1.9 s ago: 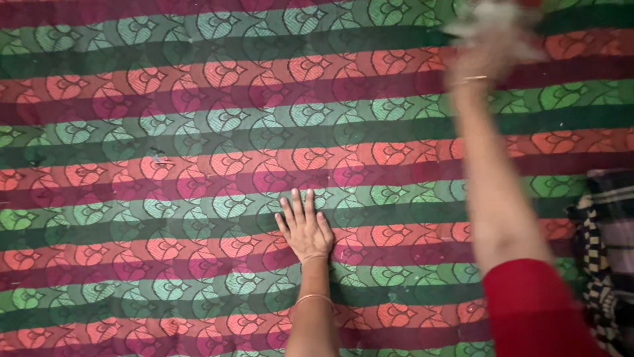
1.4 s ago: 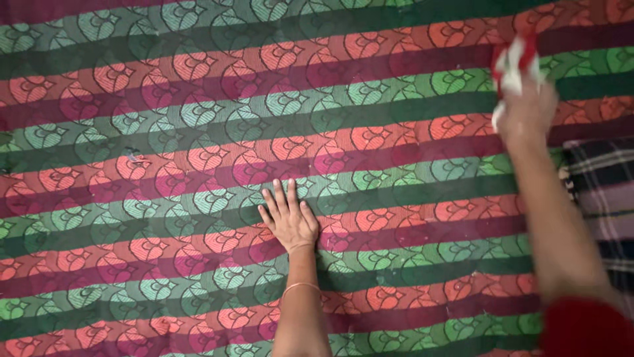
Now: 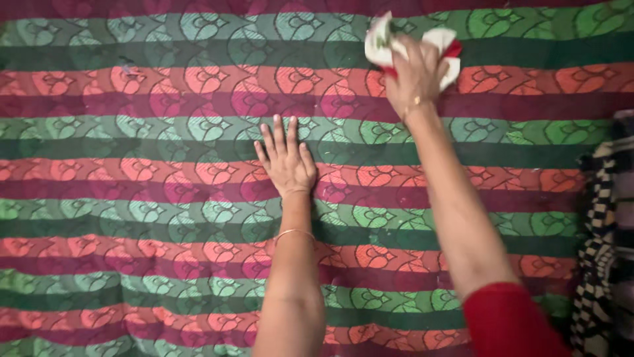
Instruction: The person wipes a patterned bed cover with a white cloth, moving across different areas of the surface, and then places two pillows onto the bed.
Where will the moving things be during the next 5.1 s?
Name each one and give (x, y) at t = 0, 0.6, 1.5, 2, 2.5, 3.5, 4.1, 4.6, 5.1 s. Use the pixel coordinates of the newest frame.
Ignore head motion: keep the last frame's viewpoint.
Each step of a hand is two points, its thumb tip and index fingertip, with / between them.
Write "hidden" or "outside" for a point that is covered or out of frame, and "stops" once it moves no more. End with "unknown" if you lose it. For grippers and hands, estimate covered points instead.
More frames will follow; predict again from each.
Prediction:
white and red cloth: (408, 50) (393, 59) (369, 266) (437, 101) (428, 145) outside outside outside (205, 328)
pink and black plaid pillow: (626, 174) hidden hidden hidden hidden outside outside (147, 207) (74, 164)
left hand: (302, 144)/(291, 118) (302, 143)/(290, 117) (303, 143)/(291, 117) (303, 143)/(291, 116) (323, 161)/(308, 135) outside/(585, 306) outside outside (67, 297)/(60, 262)
right hand: (387, 83)/(390, 57) (376, 81)/(377, 59) (380, 261)/(365, 259) (422, 116)/(427, 93) (410, 160)/(413, 149) outside unknown

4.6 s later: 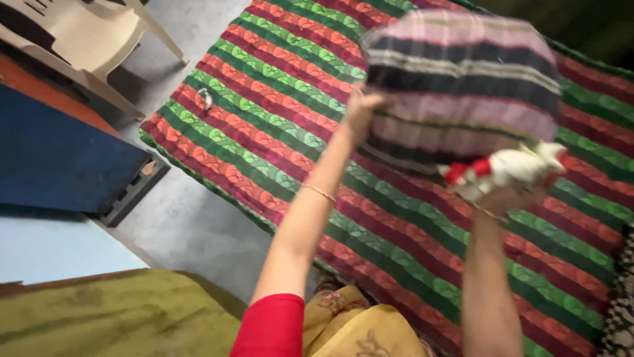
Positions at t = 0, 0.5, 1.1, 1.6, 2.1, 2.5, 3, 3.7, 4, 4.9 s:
white and red cloth: (507, 169) (382, 184) (588, 335) outside outside outside (462, 148) (477, 243) (517, 271) (601, 158)
pink and black plaid pillow: (461, 91) (321, 88) (373, 56) stops
beige and black leaf-patterned pillow: (622, 297) (622, 297) (622, 297) (622, 297) outside outside (421, 83) (317, 127) stops
left hand: (383, 99)/(389, 89) (353, 116)/(347, 105) (535, 252)/(534, 246) (592, 337)/(584, 336) (615, 349)/(597, 329) (588, 281)/(599, 287) (352, 88)/(359, 82) (427, 179)/(427, 175) (463, 215)/(461, 204) (509, 162)/(509, 141)
right hand: (528, 142)/(546, 125) (386, 174)/(389, 170) (617, 335)/(625, 333) outside outside outside (485, 134)/(497, 117) (481, 233)/(487, 230) (523, 272)/(532, 270) (598, 161)/(614, 153)

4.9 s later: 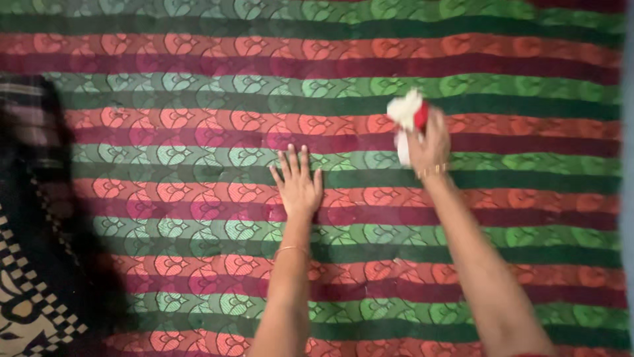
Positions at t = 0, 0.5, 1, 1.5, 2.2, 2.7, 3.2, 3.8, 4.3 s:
white and red cloth: (408, 119) (352, 199) (377, 63) (353, 130) (310, 277) (293, 312) (285, 317) outside outside
left hand: (318, 168)/(302, 144) (317, 172)/(304, 147) (317, 169)/(303, 145) (318, 174)/(305, 148) (251, 229)/(239, 209) (254, 228)/(244, 208) (253, 263)/(255, 242) (238, 303)/(238, 285) (241, 300)/(239, 281)
right hand: (408, 125)/(419, 105) (356, 210)/(346, 208) (369, 68)/(379, 42) (371, 135)/(370, 127) (321, 278)/(318, 276) (311, 316)/(294, 309) (292, 326)/(286, 324) outside outside

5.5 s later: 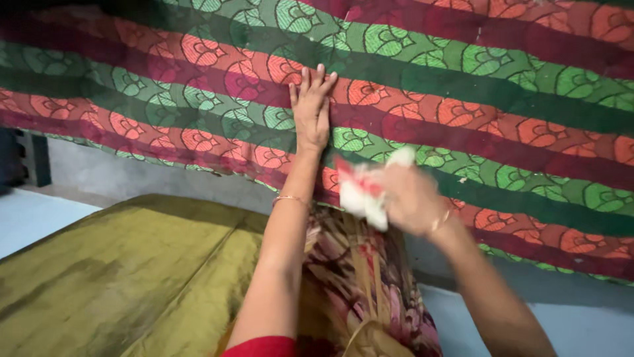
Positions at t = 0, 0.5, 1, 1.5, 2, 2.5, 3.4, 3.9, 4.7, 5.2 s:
white and red cloth: (371, 188) (350, 251) (405, 78) (332, 208) (377, 110) (340, 150) (409, 109) (437, 133) (439, 175) (455, 138)
left hand: (327, 98)/(332, 75) (321, 106)/(329, 77) (324, 109)/(332, 78) (322, 108)/(333, 79) (316, 107)/(329, 78) (303, 96)/(324, 72) (326, 100)/(333, 78) (398, 118)/(401, 99) (415, 125)/(411, 101) (415, 126)/(411, 102)
right hand: (380, 195)/(366, 184) (351, 236)/(338, 232) (387, 91)/(399, 74) (339, 220)/(340, 213) (368, 130)/(367, 130) (330, 171)/(334, 169) (419, 129)/(417, 114) (425, 153)/(432, 145) (449, 185)/(449, 174) (455, 159)/(458, 150)

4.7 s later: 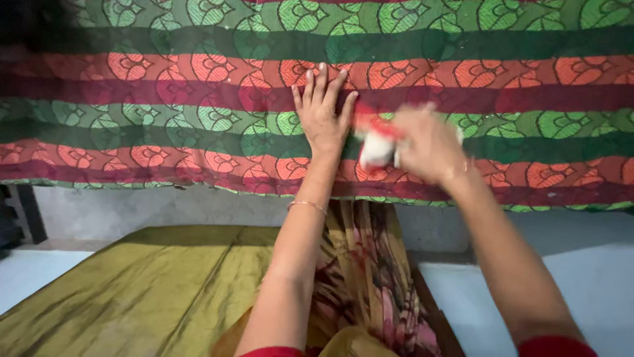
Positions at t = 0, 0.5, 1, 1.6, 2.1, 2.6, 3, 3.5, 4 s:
white and red cloth: (388, 139) (394, 97) (403, 94) (382, 261) (386, 244) (422, 253) (418, 215) (465, 179) (430, 151)
left hand: (353, 94)/(342, 71) (354, 95)/(342, 71) (352, 96)/(342, 71) (353, 94)/(340, 71) (352, 93)/(338, 70) (384, 133)/(354, 95) (369, 133)/(351, 102) (373, 133)/(351, 97) (375, 130)/(351, 94)
right hand: (400, 146)/(398, 135) (400, 119)/(401, 109) (378, 120)/(382, 87) (387, 233)/(376, 226) (401, 249)/(380, 242) (417, 239)/(409, 238) (415, 221)/(411, 214) (469, 196)/(451, 184) (419, 178)/(414, 162)

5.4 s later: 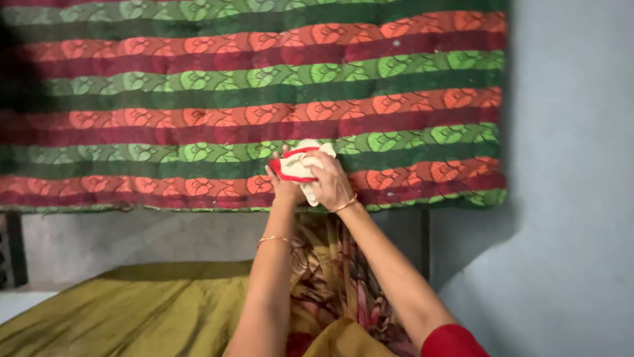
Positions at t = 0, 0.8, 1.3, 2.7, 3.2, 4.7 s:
white and red cloth: (304, 167) (285, 146) (306, 140) (425, 29) (432, 76) (497, 50)
left hand: (317, 180)/(298, 152) (276, 140)/(259, 120) (283, 144)/(264, 121) (364, 140)/(334, 104) (387, 152)/(354, 107) (385, 152)/(354, 109)
right hand: (310, 180)/(309, 166) (280, 154)/(279, 142) (293, 156)/(293, 151) (414, 61)/(404, 46) (441, 102)/(424, 96) (490, 70)/(487, 59)

